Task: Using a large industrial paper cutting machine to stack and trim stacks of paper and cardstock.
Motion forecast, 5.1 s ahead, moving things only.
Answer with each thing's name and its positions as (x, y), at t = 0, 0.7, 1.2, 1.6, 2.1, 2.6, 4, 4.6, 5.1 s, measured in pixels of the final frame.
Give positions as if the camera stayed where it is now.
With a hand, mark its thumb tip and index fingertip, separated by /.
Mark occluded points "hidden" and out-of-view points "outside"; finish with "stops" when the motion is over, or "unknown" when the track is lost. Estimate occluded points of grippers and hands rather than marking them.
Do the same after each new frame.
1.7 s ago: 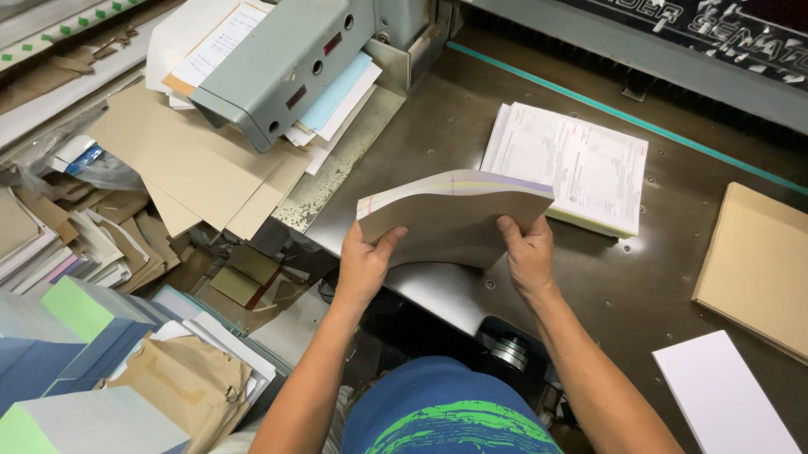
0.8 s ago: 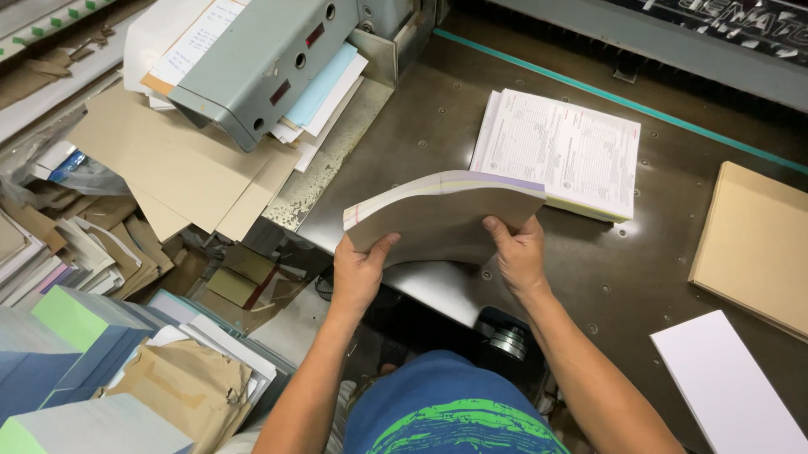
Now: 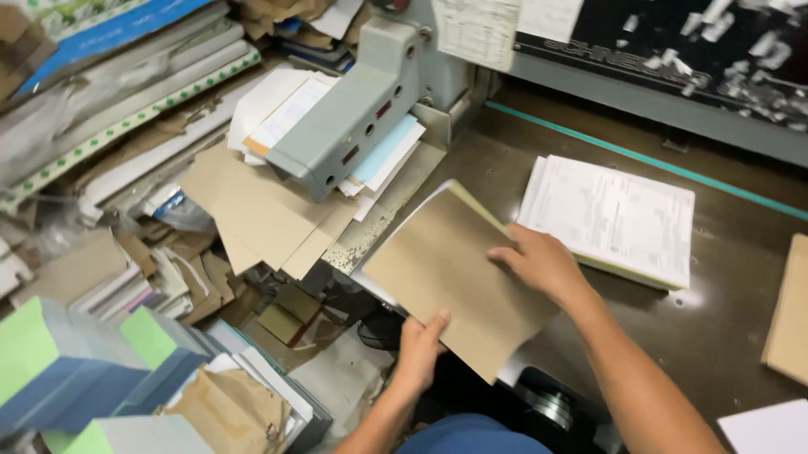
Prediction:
paper stack with brown cover: (457, 277) (468, 293) (475, 290) (484, 288) (493, 282) (490, 281) (479, 280) (474, 281) (474, 286)
left hand: (447, 314)/(449, 307) (442, 323)/(445, 319) (423, 308)/(430, 308) (398, 273)/(384, 265) (511, 363)/(526, 328) (511, 361)/(523, 331) (495, 332)/(513, 326) (495, 333)/(510, 327) (504, 370)/(514, 333)
right hand: (491, 253)/(505, 246) (581, 346)/(554, 349) (525, 306)/(524, 298) (539, 300)/(537, 292) (536, 297)/(537, 292) (537, 297)/(539, 293) (527, 366)/(518, 343) (510, 361)/(522, 363) (527, 359)/(526, 342)

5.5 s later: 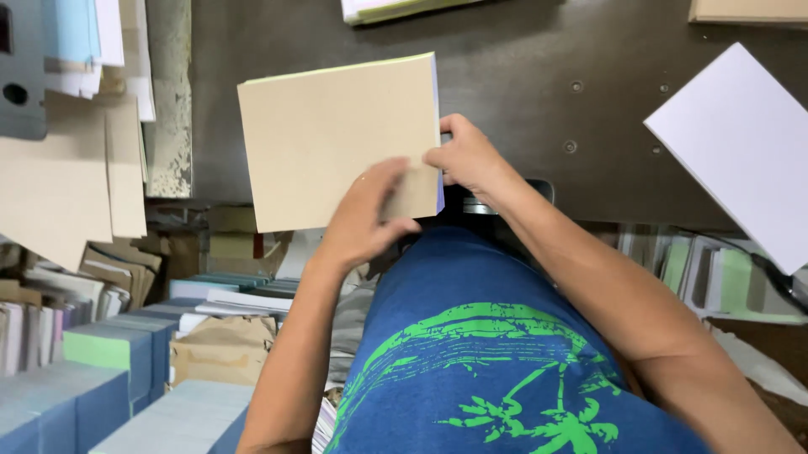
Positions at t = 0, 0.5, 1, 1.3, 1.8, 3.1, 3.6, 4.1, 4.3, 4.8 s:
paper stack with brown cover: (342, 143) (372, 176) (352, 184) (330, 160) (343, 150) (427, 164) (386, 201) (383, 252) (376, 269) (379, 199)
left hand: (418, 221)/(398, 163) (271, 216)/(286, 210) (290, 183)/(287, 173) (263, 190)/(262, 170) (276, 203)/(251, 189) (370, 238)/(331, 224) (365, 267)/(334, 225) (359, 304)/(355, 284) (338, 316)/(328, 293) (311, 251)/(306, 212)
right hand: (424, 149)/(429, 136) (457, 175)/(446, 132) (399, 103)/(402, 112) (419, 98)/(412, 85) (442, 99)/(454, 70) (471, 186)/(473, 174) (496, 207)/(479, 205) (422, 303)/(413, 280) (484, 258)/(459, 257) (493, 207)/(487, 187)

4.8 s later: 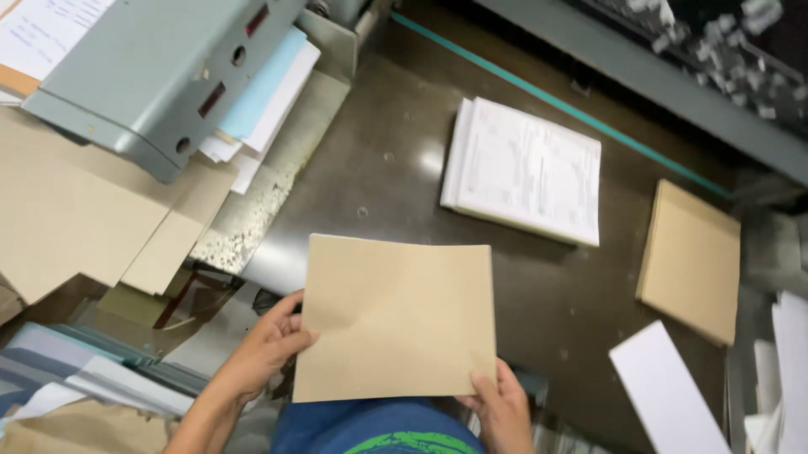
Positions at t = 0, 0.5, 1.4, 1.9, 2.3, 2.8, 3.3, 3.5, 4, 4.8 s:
paper stack with brown cover: (396, 318) (463, 118) (411, 59) (423, 55) (439, 67) (456, 76) stops
stack of printed forms: (528, 170) (528, 170) (528, 170) (528, 170) (528, 170) (528, 170) (534, 207) (539, 206) (542, 197) (537, 198)
left hand: (317, 332)/(324, 293) (407, 120)/(414, 104) (390, 99)/(392, 90) (402, 91)/(402, 86) (443, 49)/(449, 70) (432, 132)/(428, 119) (528, 274)/(545, 234) (530, 270)/(545, 233) (539, 261)/(551, 225) (552, 233)/(539, 226)
right hand: (477, 372)/(472, 352) (533, 153)/(526, 149) (470, 79)/(460, 85) (475, 79)/(471, 85) (506, 87)/(517, 87) (575, 281)/(570, 276) (571, 245)/(544, 255) (572, 236)/(544, 256) (580, 218)/(545, 230) (576, 221)/(545, 219)

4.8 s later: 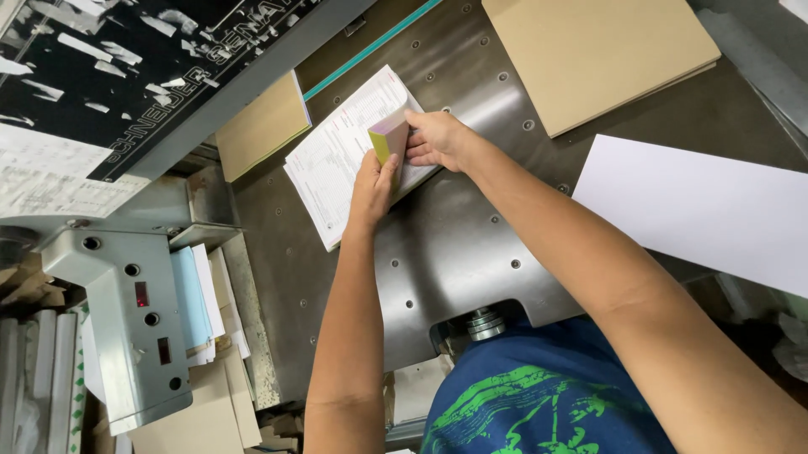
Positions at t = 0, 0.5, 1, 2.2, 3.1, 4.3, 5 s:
stack of printed forms: (351, 151) (354, 154) (360, 148) (363, 143) (366, 137) (475, 257) (475, 257)
left hand: (393, 156)/(389, 155) (388, 160)/(389, 156) (377, 155)/(380, 150) (362, 156)/(372, 147) (357, 196)/(349, 180) (396, 300)/(382, 270) (394, 299)/(382, 270)
right hand: (408, 112)/(406, 129) (409, 98)/(394, 123) (412, 90)/(400, 129) (415, 83)/(397, 128) (408, 131)/(403, 121) (609, 134)/(607, 102) (611, 118)/(606, 95)

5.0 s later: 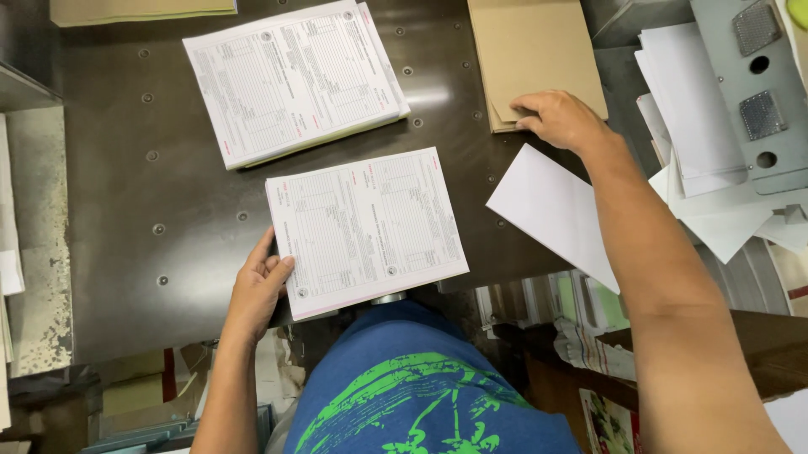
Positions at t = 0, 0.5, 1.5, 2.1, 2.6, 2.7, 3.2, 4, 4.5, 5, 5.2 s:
stack of printed forms: (367, 232) (370, 233) (374, 226) (281, 241) (351, 225) (337, 241) (337, 251) (284, 196) (278, 198) (275, 225) (276, 221)
brown cardstock sheet: (535, 61) (534, 57) (531, 127) (396, 220) (360, 222) (346, 238) (345, 247) (310, 221) (308, 221) (309, 236) (305, 236)
left hand: (292, 261)/(275, 228) (294, 263)/(277, 230) (298, 256)/(283, 223) (293, 258)/(265, 229) (291, 259)/(250, 224) (274, 272)/(246, 234) (267, 262)/(252, 268) (226, 277)/(170, 242) (195, 268)/(180, 252) (206, 290)/(159, 252) (204, 287)/(190, 279)
right hand: (518, 124)/(515, 104) (534, 99)/(537, 94) (569, 199)/(565, 183) (475, 240)/(467, 226) (426, 234)/(437, 213) (417, 258)/(422, 234) (380, 203)/(388, 204) (360, 212)/(365, 171) (374, 182)/(364, 164) (362, 199)/(354, 163) (368, 199)/(353, 177)

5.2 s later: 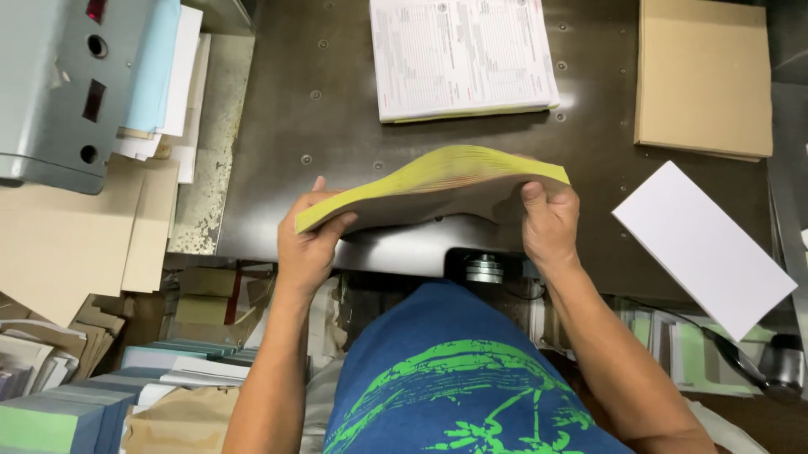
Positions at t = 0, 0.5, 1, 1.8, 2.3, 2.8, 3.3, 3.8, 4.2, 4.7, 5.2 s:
stack of printed forms: (436, 179) (428, 191) (363, 213) (357, 232) (331, 245) (306, 232) (291, 192) (293, 202) (307, 207) (313, 205) (280, 218)
brown cardstock sheet: (436, 204) (431, 213) (371, 227) (364, 239) (340, 255) (315, 243) (311, 220) (309, 226) (320, 226) (321, 223) (282, 224)
left hand: (352, 215)/(346, 203) (351, 231)/(335, 204) (290, 196)/(292, 183) (346, 304)/(315, 281) (283, 263)/(270, 257) (245, 235)/(261, 222) (243, 250)/(222, 222) (248, 251)/(231, 231) (258, 257)/(241, 239) (268, 257)/(249, 241) (299, 270)/(300, 261)
right hand: (531, 187)/(513, 165) (503, 203)/(499, 189) (399, 233)/(391, 229) (460, 199)/(429, 224) (366, 221)/(358, 194) (324, 188)/(327, 178) (349, 166)/(334, 136) (352, 169)/(347, 149) (362, 172)/(353, 150) (360, 183)/(358, 171) (315, 174)/(322, 152)

